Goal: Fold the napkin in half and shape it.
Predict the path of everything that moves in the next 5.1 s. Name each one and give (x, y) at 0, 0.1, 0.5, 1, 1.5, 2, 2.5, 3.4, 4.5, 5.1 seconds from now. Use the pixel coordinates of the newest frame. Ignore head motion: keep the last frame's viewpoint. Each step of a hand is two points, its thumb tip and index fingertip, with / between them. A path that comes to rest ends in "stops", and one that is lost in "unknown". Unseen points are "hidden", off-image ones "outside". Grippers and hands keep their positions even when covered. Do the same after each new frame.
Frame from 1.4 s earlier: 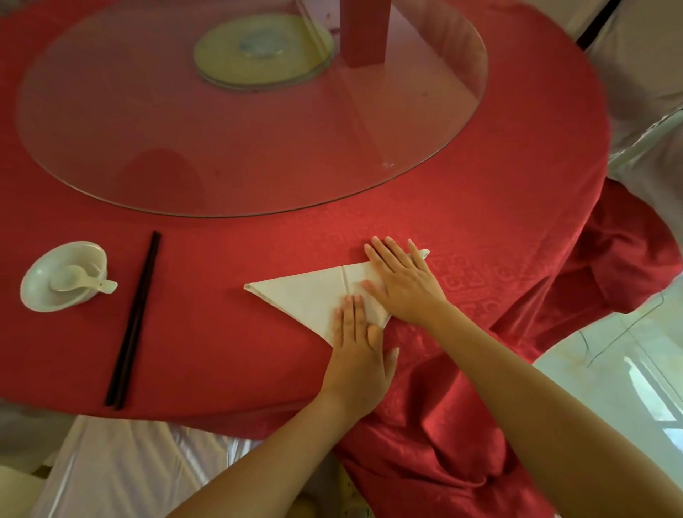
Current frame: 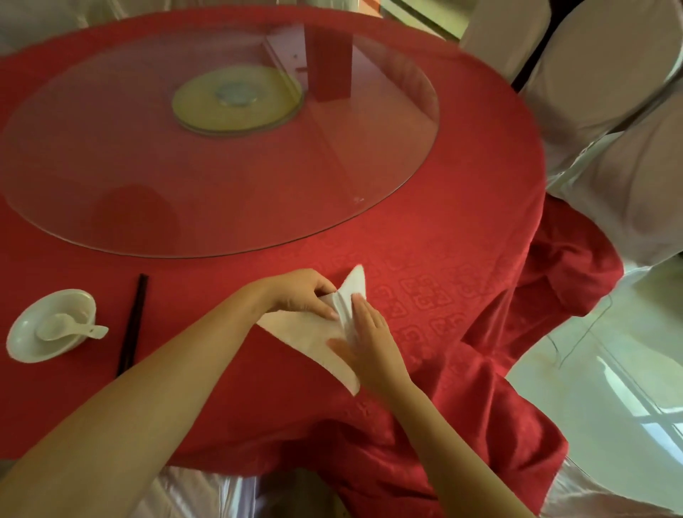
white cloth napkin: (326, 329) (333, 323) (340, 222) (252, 224) (257, 319) (277, 311) (277, 311) (215, 320) (139, 335) (146, 345)
left hand: (340, 318)/(332, 317) (344, 306)/(334, 304) (326, 222)/(330, 211) (239, 249)/(242, 252) (239, 337)/(240, 349) (265, 334)/(251, 313) (263, 341)/(245, 317) (213, 323)/(223, 310) (157, 379)/(135, 353) (167, 390)/(130, 363)
right hand: (327, 341)/(351, 295) (336, 323)/(343, 288) (352, 214)/(340, 215) (319, 240)/(323, 250) (312, 307)/(322, 316) (269, 336)/(255, 307) (321, 315)/(318, 288) (254, 307)/(235, 289) (198, 312)/(185, 303) (203, 313)/(192, 290)

